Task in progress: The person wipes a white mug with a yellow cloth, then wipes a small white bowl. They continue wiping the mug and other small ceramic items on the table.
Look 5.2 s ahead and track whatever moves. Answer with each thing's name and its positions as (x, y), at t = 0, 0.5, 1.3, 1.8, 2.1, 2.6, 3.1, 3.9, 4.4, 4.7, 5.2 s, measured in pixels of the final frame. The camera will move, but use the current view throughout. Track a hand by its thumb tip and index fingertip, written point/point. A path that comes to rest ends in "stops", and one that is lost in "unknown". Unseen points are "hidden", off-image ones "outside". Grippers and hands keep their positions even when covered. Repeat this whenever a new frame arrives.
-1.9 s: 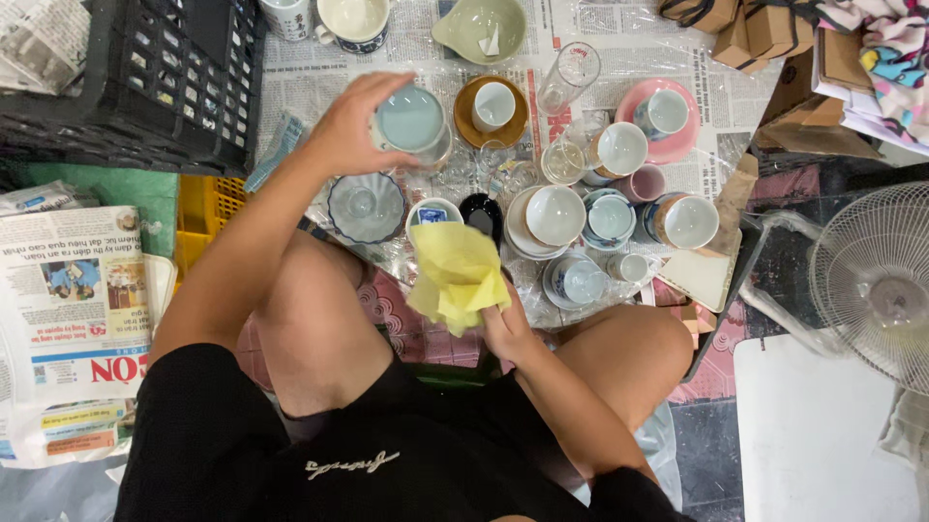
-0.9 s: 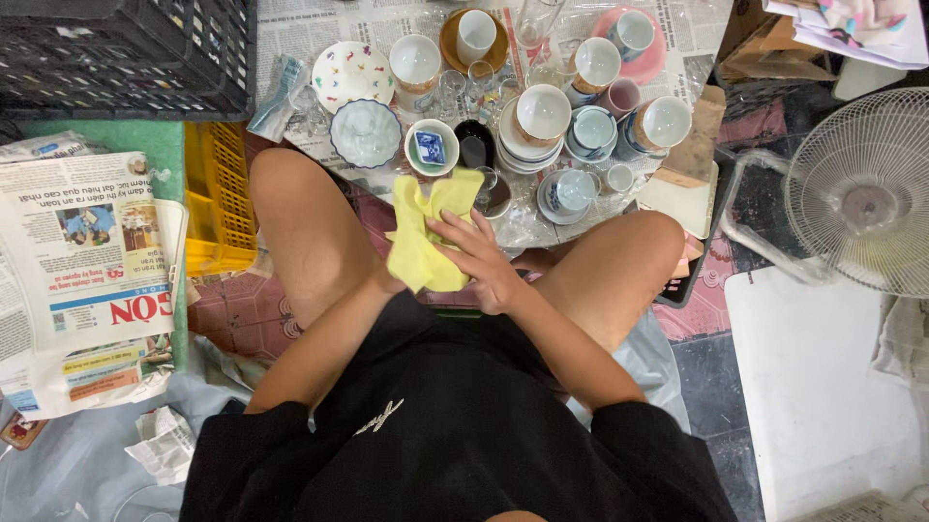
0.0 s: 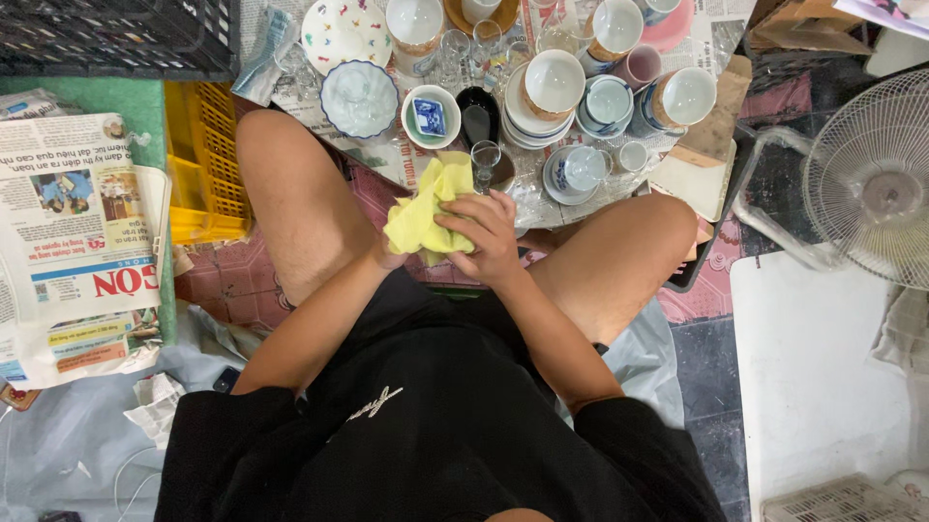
yellow cloth: (431, 209) (436, 215) (442, 212) (447, 208) (439, 219) (408, 213) (446, 210) (459, 231) (460, 223) (457, 229) (432, 210)
left hand: (417, 220)/(439, 202) (422, 229)/(427, 193) (430, 239)/(431, 199) (431, 220)/(440, 202) (432, 207)/(442, 200) (408, 184)/(429, 180) (430, 197)/(434, 174) (432, 212)/(444, 206) (430, 217)/(438, 204) (449, 216)/(445, 196) (406, 181)/(418, 186)
right hand: (444, 245)/(441, 217) (457, 240)/(442, 226) (451, 238)/(442, 223) (450, 238)/(433, 232) (455, 252)/(442, 230) (456, 231)/(460, 221) (461, 219)/(461, 201) (487, 220)/(483, 198) (486, 217)/(483, 197) (473, 227)/(473, 206) (447, 238)/(460, 202)

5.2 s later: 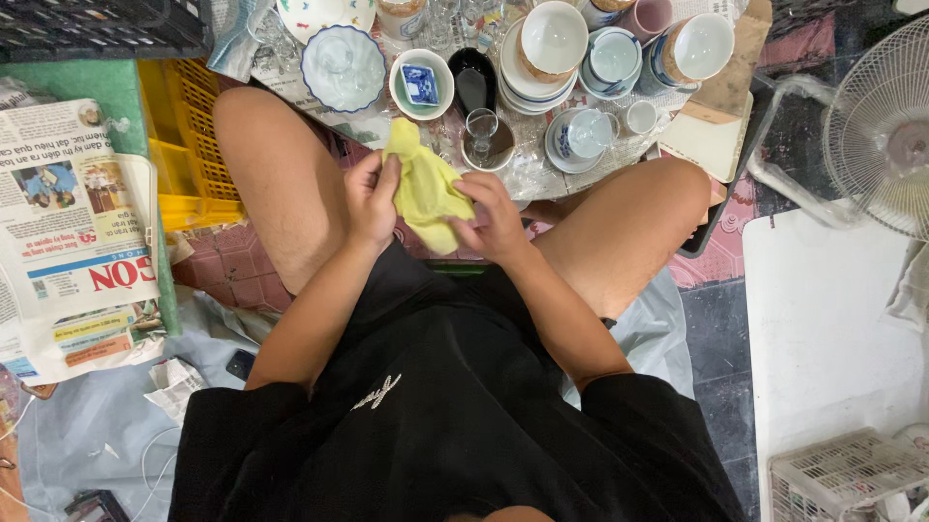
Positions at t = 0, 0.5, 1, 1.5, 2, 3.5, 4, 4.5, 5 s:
yellow cloth: (425, 188) (448, 177) (449, 176) (457, 183) (440, 178) (443, 180) (441, 190) (435, 181) (426, 185)
left hand: (397, 158)/(409, 163) (436, 190)/(438, 163) (442, 196)/(440, 186) (435, 197)/(442, 183) (446, 191)/(433, 170) (436, 188)/(425, 171) (442, 199)/(440, 187) (428, 189)/(431, 175) (443, 202)/(436, 176)
right hand: (443, 218)/(455, 180) (475, 202)/(478, 172) (474, 195)/(471, 176) (476, 195)/(497, 195) (479, 189)/(478, 176) (469, 200)/(488, 202) (468, 205)/(481, 199) (470, 201)/(481, 180) (479, 204)/(465, 186)

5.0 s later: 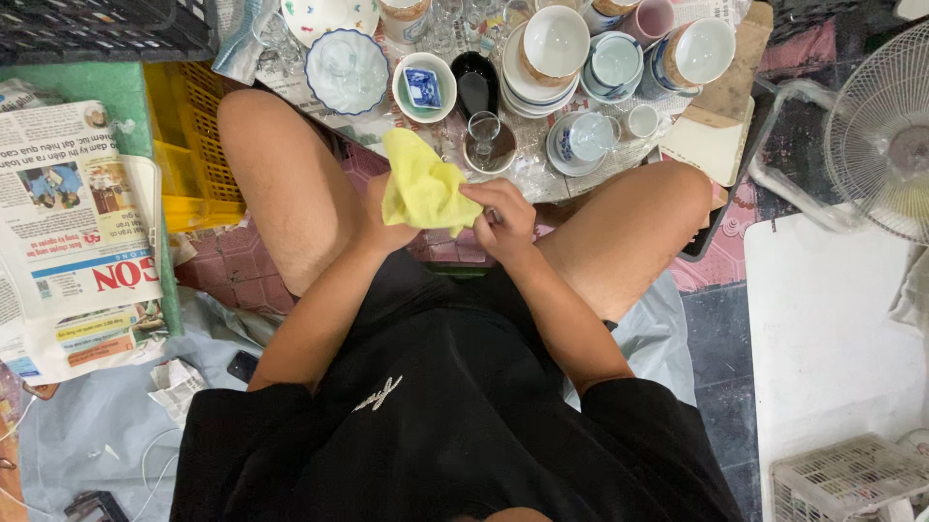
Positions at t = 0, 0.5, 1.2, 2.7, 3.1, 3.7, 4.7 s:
yellow cloth: (427, 186) (449, 181) (458, 166) (435, 179) (419, 192) (426, 181) (440, 167)
left hand: (444, 202)/(437, 177) (423, 183)/(440, 179) (459, 204)/(455, 177) (427, 207)/(419, 165) (408, 213)/(424, 162) (426, 182)/(430, 164) (440, 191)/(443, 178)
right hand: (480, 205)/(466, 186) (484, 187)/(487, 183) (488, 183)/(491, 176) (484, 202)/(486, 196) (457, 215)/(455, 205) (465, 210)/(463, 180) (479, 197)/(482, 178)

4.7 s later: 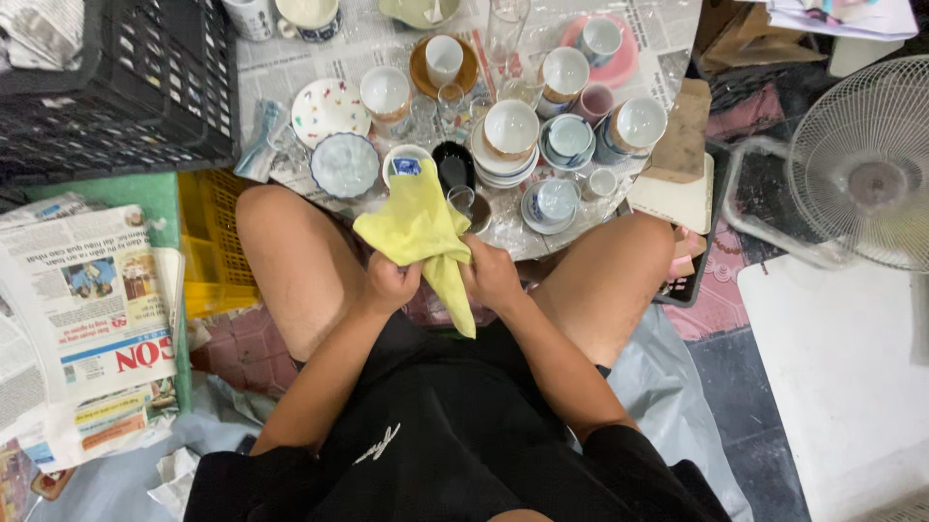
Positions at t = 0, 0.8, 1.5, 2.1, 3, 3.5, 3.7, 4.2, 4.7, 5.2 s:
yellow cloth: (422, 232) (396, 263) (408, 252) (401, 236) (408, 233) (413, 241) (412, 252) (410, 269) stops
left hand: (424, 251)/(425, 240) (439, 259)/(438, 242) (425, 250)/(419, 226) (402, 236)/(400, 222) (417, 240)/(411, 220) (419, 251)/(420, 225) (424, 257)/(423, 228) (423, 259)/(424, 233) stops
right hand: (460, 255)/(461, 238) (466, 263)/(461, 245) (451, 258)/(465, 237) (454, 252)/(466, 220) (449, 247)/(440, 233) (448, 249)/(443, 229) stops

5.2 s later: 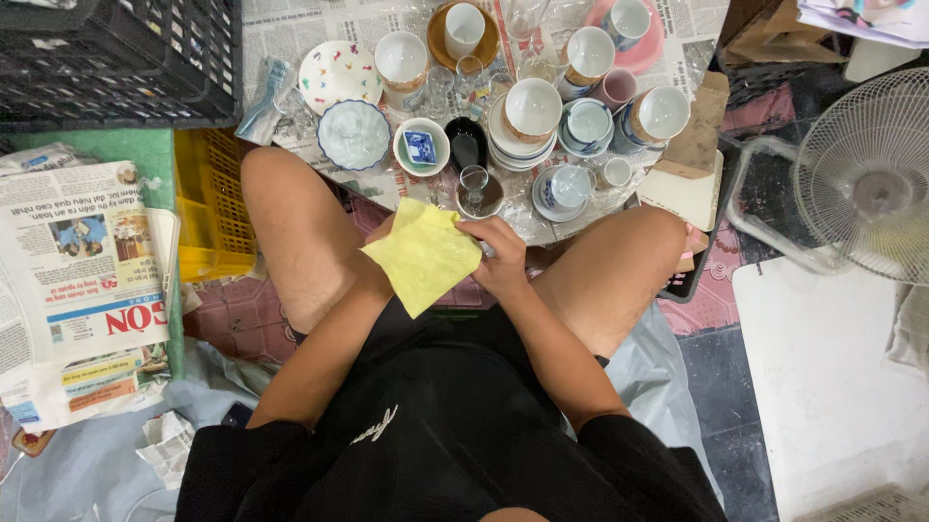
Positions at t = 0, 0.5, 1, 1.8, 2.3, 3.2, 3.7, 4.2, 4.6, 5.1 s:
right hand: (456, 244)/(461, 221) (464, 240)/(459, 219) (462, 239)/(465, 220) (456, 240)/(463, 219) (457, 243)/(462, 216) (456, 247)/(461, 226) (457, 251)/(463, 236) (458, 242)/(474, 232) (458, 242)/(474, 231) (446, 275)/(446, 265)

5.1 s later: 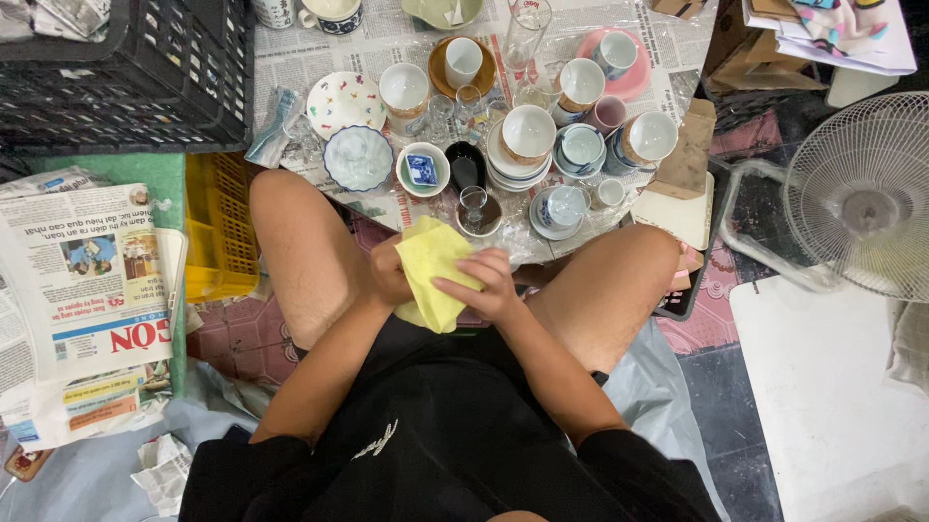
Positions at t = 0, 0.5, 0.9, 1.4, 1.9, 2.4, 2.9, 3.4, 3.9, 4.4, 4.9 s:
yellow cloth: (436, 271) (439, 289) (428, 269) (434, 269) (437, 273) (442, 263) (432, 247) (436, 261) (440, 263) (440, 256) (433, 243)
left hand: (447, 265)/(438, 241) (435, 265)/(438, 251) (429, 247)/(423, 236) (422, 270)/(415, 240) (442, 265)/(433, 237) (438, 257)/(438, 247) (426, 247)/(425, 230) (419, 270)/(399, 235) (443, 257)/(439, 234) (427, 253)/(436, 232) (417, 253)/(427, 245)
right hand: (448, 289)/(447, 279) (472, 253)/(482, 239) (458, 275)/(453, 239) (476, 253)/(470, 235) (475, 253)/(469, 239) (471, 258)/(467, 240) (465, 257)/(463, 236) (470, 250)/(474, 248) (464, 261)/(466, 251) (462, 259)/(461, 242) (465, 263)/(453, 233)

